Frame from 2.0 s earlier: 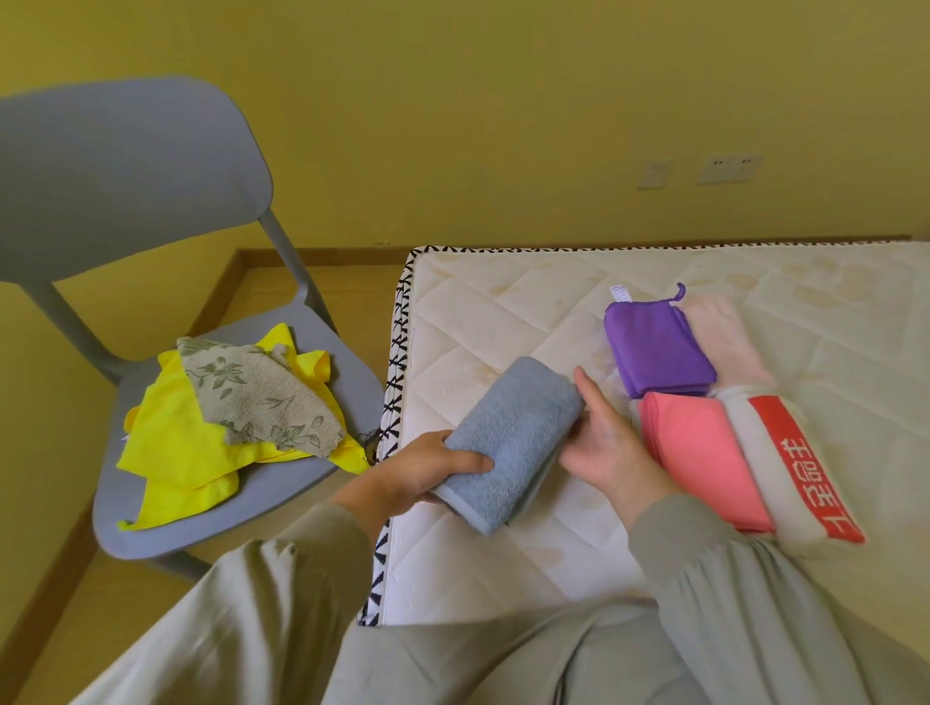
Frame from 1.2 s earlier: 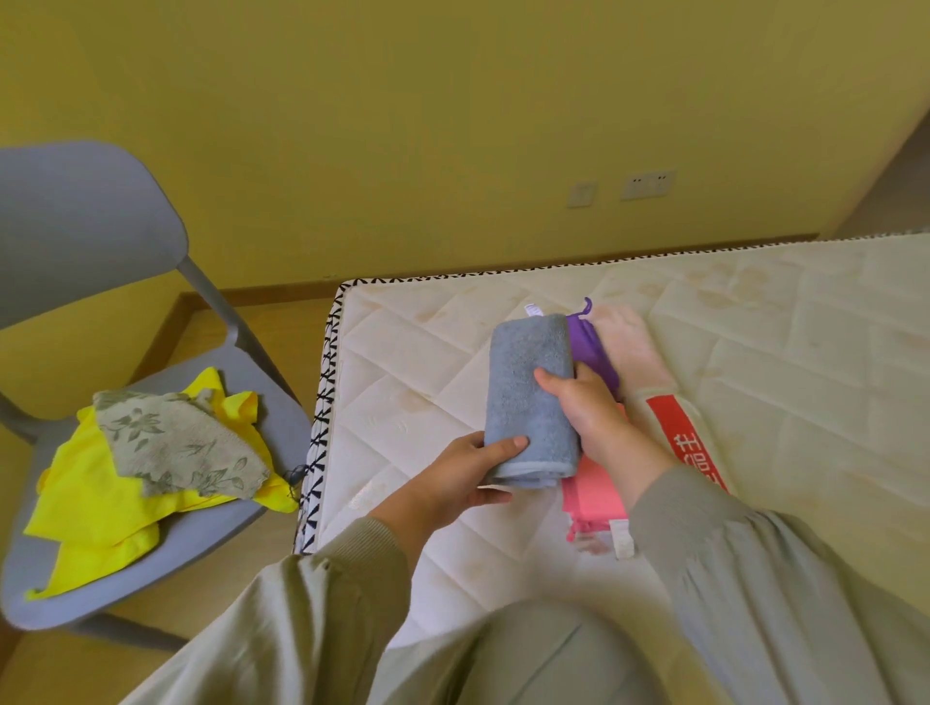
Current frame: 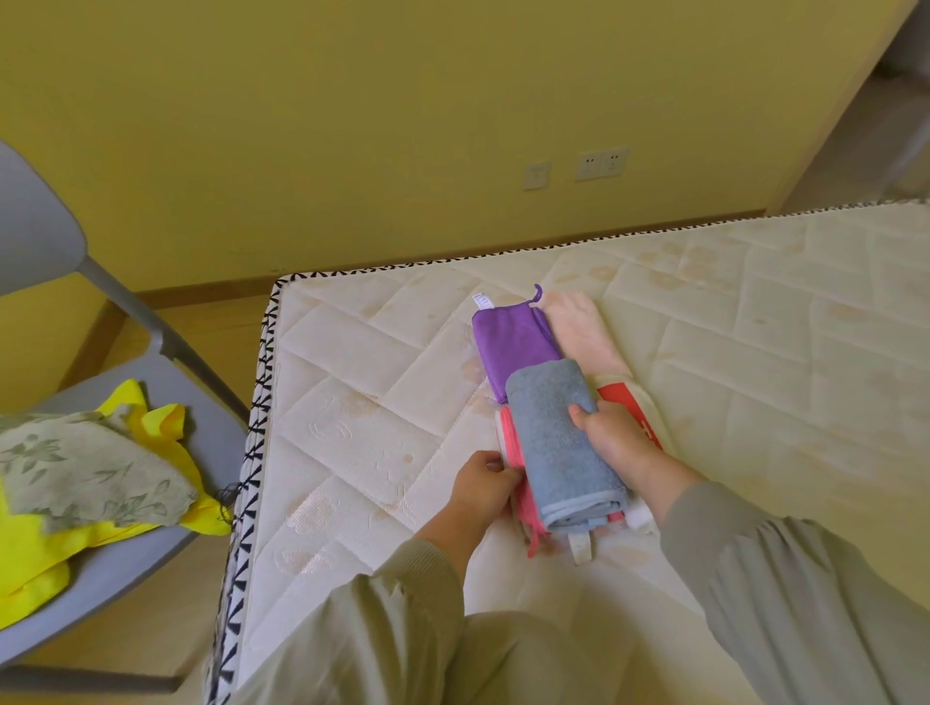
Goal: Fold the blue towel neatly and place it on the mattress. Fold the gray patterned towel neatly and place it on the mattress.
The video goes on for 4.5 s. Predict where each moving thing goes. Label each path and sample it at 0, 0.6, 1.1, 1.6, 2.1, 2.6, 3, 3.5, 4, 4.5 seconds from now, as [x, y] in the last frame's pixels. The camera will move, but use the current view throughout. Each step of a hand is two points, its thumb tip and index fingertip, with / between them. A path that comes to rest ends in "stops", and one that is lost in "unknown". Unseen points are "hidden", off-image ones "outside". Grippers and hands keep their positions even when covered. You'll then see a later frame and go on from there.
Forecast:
blue towel: [562, 442] [556, 447] [554, 453] [547, 477] stops
gray leaf-patterned towel: [90, 470] [90, 470] [90, 470] [90, 470] [90, 470] [90, 470] [73, 452] [35, 436] outside outside
left hand: [520, 469]/[518, 468] [518, 480]/[515, 480] [511, 483]/[515, 478] [389, 467]/[404, 460] [41, 553]/[52, 516] [6, 532]/outside [65, 526]/[6, 493] [13, 504]/outside outside unknown
right hand: [567, 406]/[568, 411] [545, 405]/[543, 363] [535, 429]/[548, 379] [444, 430]/[466, 385] [134, 510]/[175, 449] [84, 535]/[101, 472] [103, 491]/[111, 466] [60, 429]/[39, 434] outside outside

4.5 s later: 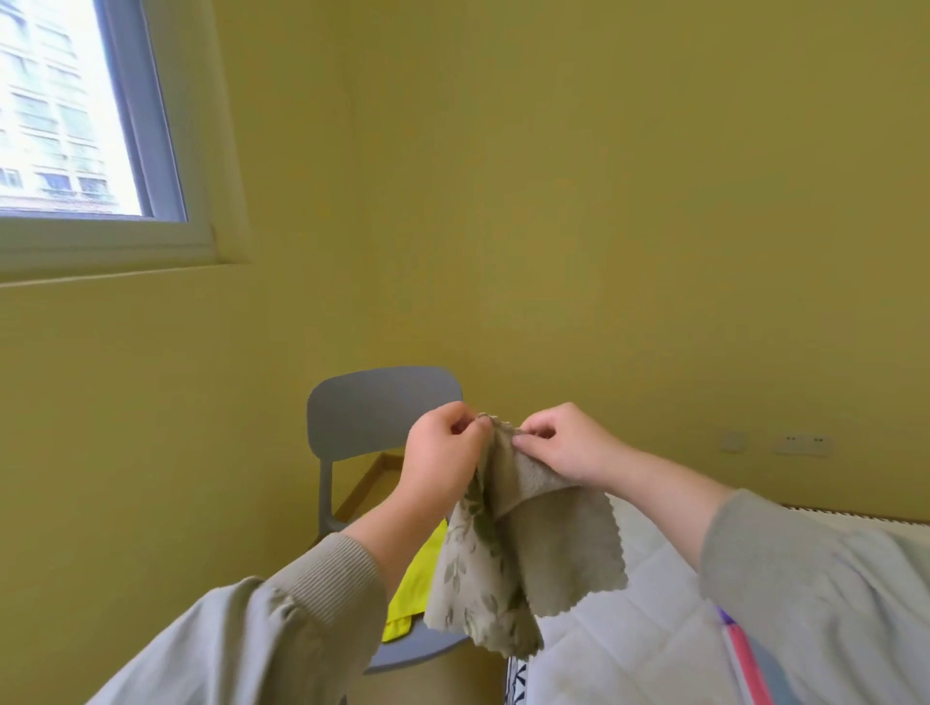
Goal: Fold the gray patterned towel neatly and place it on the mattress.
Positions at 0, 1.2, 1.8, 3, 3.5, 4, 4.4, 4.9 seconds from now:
gray leaf-patterned towel: [520, 535] [528, 532] [551, 567] [578, 590] [602, 629] [600, 572] [604, 599] [601, 605]
left hand: [480, 421]/[475, 441] [472, 412]/[478, 423] [481, 465]/[468, 467] [489, 466]/[483, 489] [507, 533]/[508, 550] [521, 499]/[531, 499] [532, 583]/[532, 586] [521, 627]/[532, 620]
right hand: [511, 438]/[516, 456] [575, 470]/[608, 461] [563, 463]/[591, 452] [671, 528]/[680, 513] [665, 537]/[682, 546] [658, 508]/[651, 507] [680, 591]/[679, 594] [700, 638]/[687, 628]

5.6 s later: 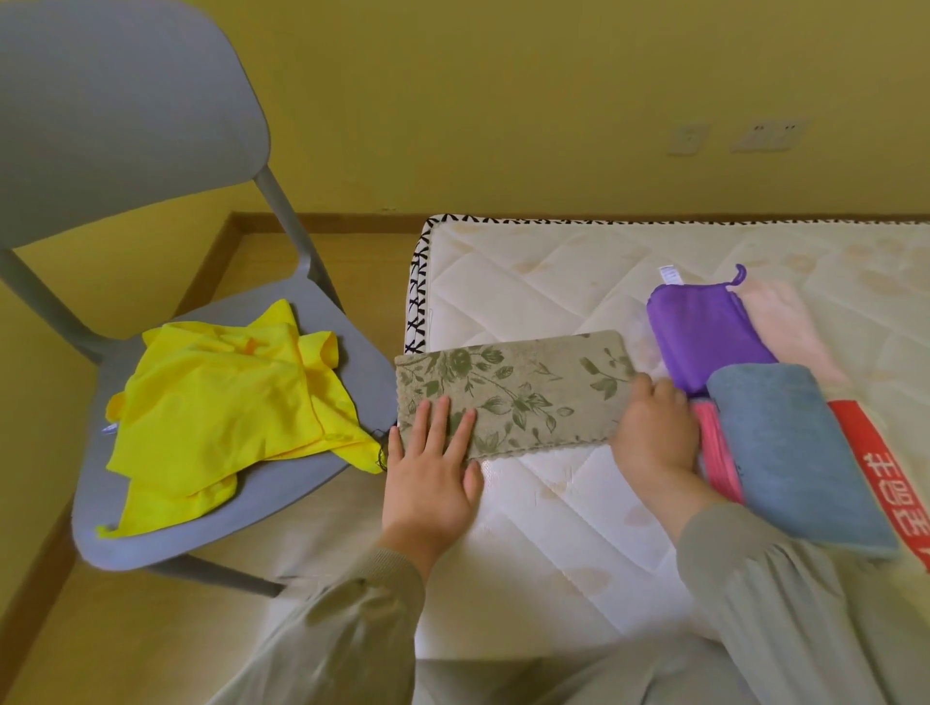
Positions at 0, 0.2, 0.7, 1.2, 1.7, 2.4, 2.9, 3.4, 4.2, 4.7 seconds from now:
gray leaf-patterned towel: [517, 397] [523, 397] [523, 397] [523, 397] [523, 397] [523, 397] [523, 397] [525, 397] [485, 369] [433, 489]
left hand: [472, 455]/[467, 404] [474, 457]/[465, 404] [474, 458]/[449, 402] [476, 449]/[454, 406] [508, 388]/[506, 348] [489, 402]/[466, 353] [506, 432]/[492, 382] [507, 436]/[493, 383] [460, 372]/[421, 312] [286, 331]/[339, 317]
right hand: [640, 420]/[642, 385] [556, 386]/[557, 331] [558, 373]/[567, 340] [512, 397]/[521, 358] [541, 394]/[549, 356] [565, 394]/[582, 355] [594, 404]/[620, 366] [615, 368]/[614, 390] [521, 307]/[499, 268] [390, 319]/[331, 290]

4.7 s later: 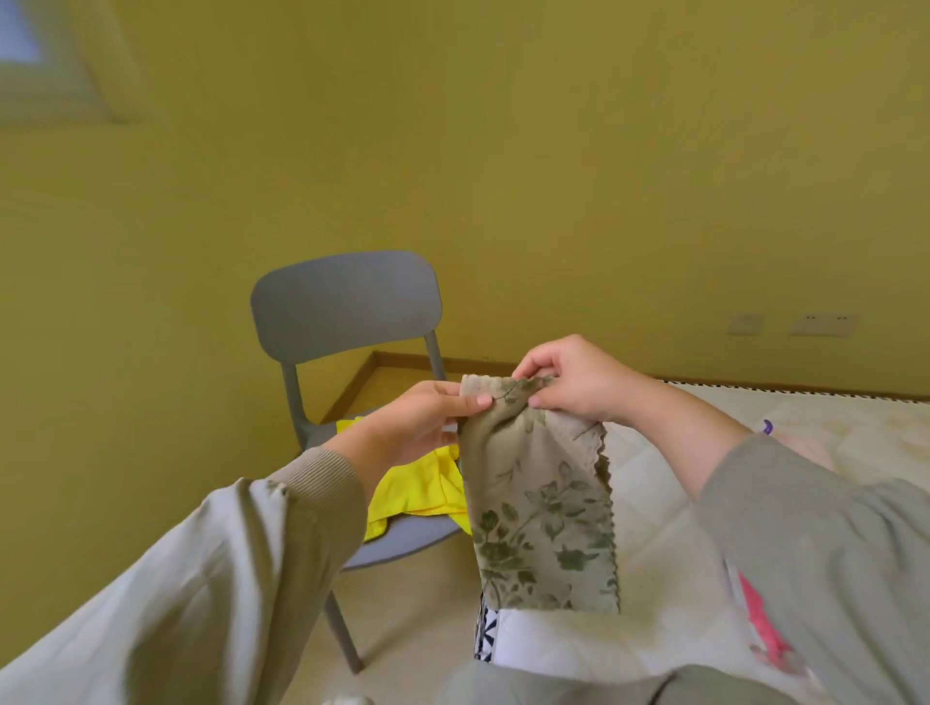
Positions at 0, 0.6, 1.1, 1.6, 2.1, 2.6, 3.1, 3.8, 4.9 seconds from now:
gray leaf-patterned towel: [538, 494] [503, 450] [488, 478] [511, 470] [520, 475] [480, 457] [511, 458] [540, 449] [572, 520]
left hand: [494, 403]/[506, 404] [470, 348]/[475, 356] [474, 350]/[472, 354] [442, 360]/[479, 362] [436, 358]/[438, 369] [440, 342]/[433, 347] [434, 338]/[441, 335] [455, 342]/[467, 353] [531, 445]/[540, 441]
right hand: [529, 406]/[510, 391] [553, 370]/[539, 353] [577, 383]/[551, 372] [562, 363]/[581, 386] [564, 367]/[570, 370] [565, 382]/[586, 380] [606, 348]/[569, 352] [585, 337]/[586, 337] [604, 438]/[600, 443]

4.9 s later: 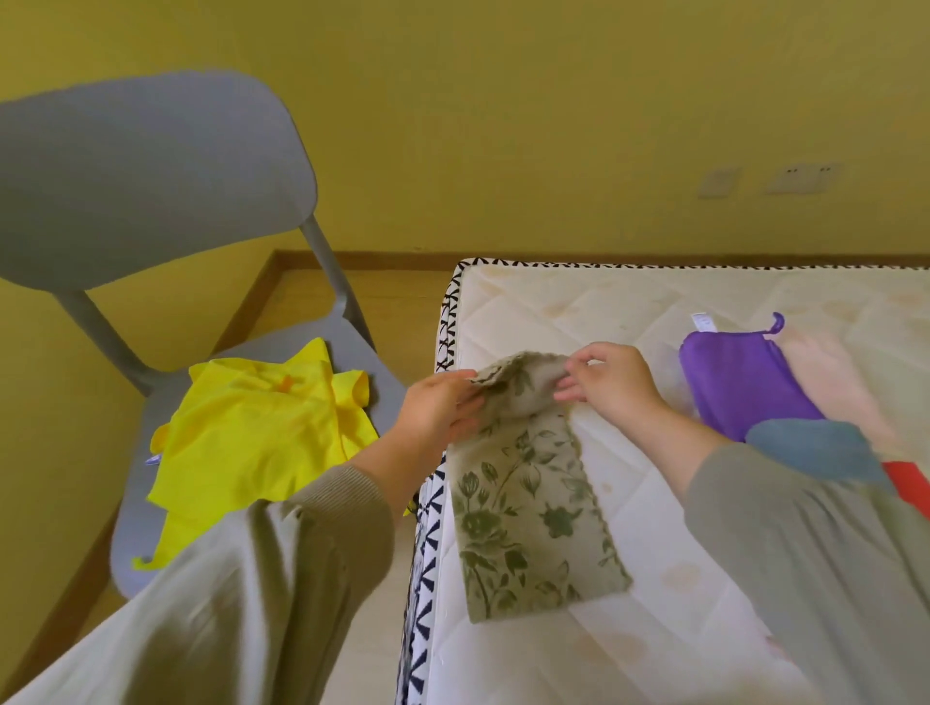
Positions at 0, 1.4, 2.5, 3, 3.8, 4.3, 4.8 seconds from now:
gray leaf-patterned towel: [529, 487] [529, 458] [530, 459] [530, 459] [540, 458] [539, 453] [543, 475]
left hand: [467, 385]/[479, 377] [460, 467]/[474, 455] [505, 457]/[486, 408] [493, 460]/[457, 417] [486, 451]/[483, 451] [478, 443]/[484, 425] [499, 462]/[497, 450]
right hand: [571, 363]/[565, 373] [569, 429]/[569, 382] [541, 449]/[543, 407] [587, 443]/[599, 417] [576, 450]/[581, 447] [588, 452]/[579, 434] [575, 445]/[580, 445]

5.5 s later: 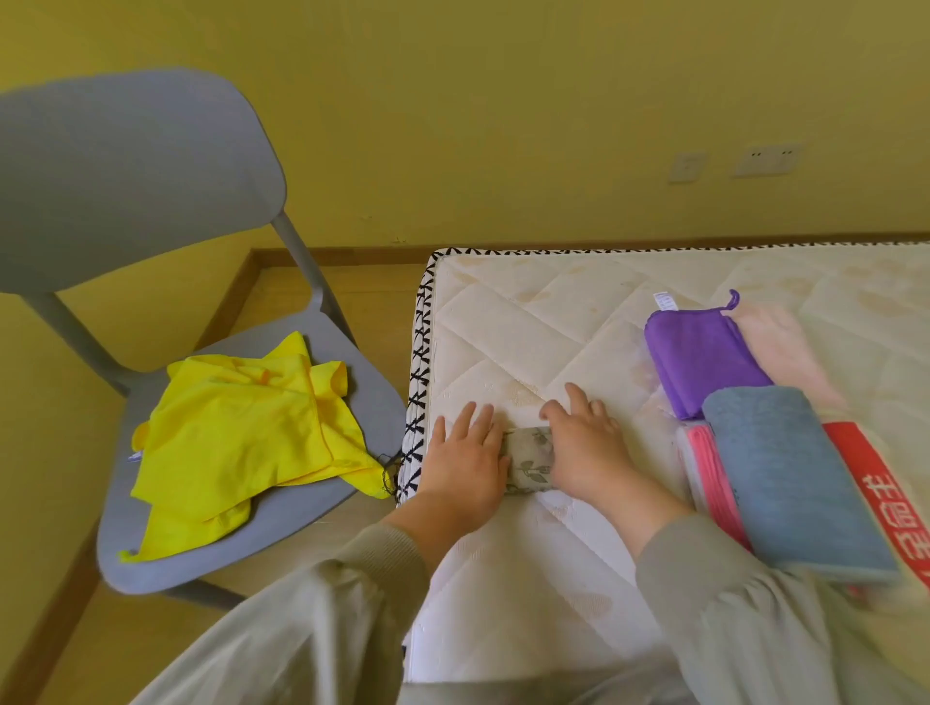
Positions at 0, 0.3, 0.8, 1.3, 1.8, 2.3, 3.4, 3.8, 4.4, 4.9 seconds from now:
gray leaf-patterned towel: [523, 459] [508, 457] [519, 459] [505, 459] [499, 460] [516, 460] [687, 337] [782, 325] [781, 347] [766, 350]
left hand: [505, 445]/[497, 406] [501, 461]/[495, 416] [493, 449]/[472, 415] [473, 491]/[473, 466] [474, 470]/[460, 494] [483, 468]/[467, 437] [669, 414]/[646, 409] [660, 440]/[633, 391] stops
right hand: [561, 448]/[540, 412] [513, 458]/[513, 419] [561, 439]/[563, 415] [516, 464]/[528, 426] [524, 461]/[530, 471] [533, 469]/[546, 445] [696, 323]/[690, 323] [806, 302]/[793, 309] [805, 328]/[816, 311] [761, 358]/[756, 322]

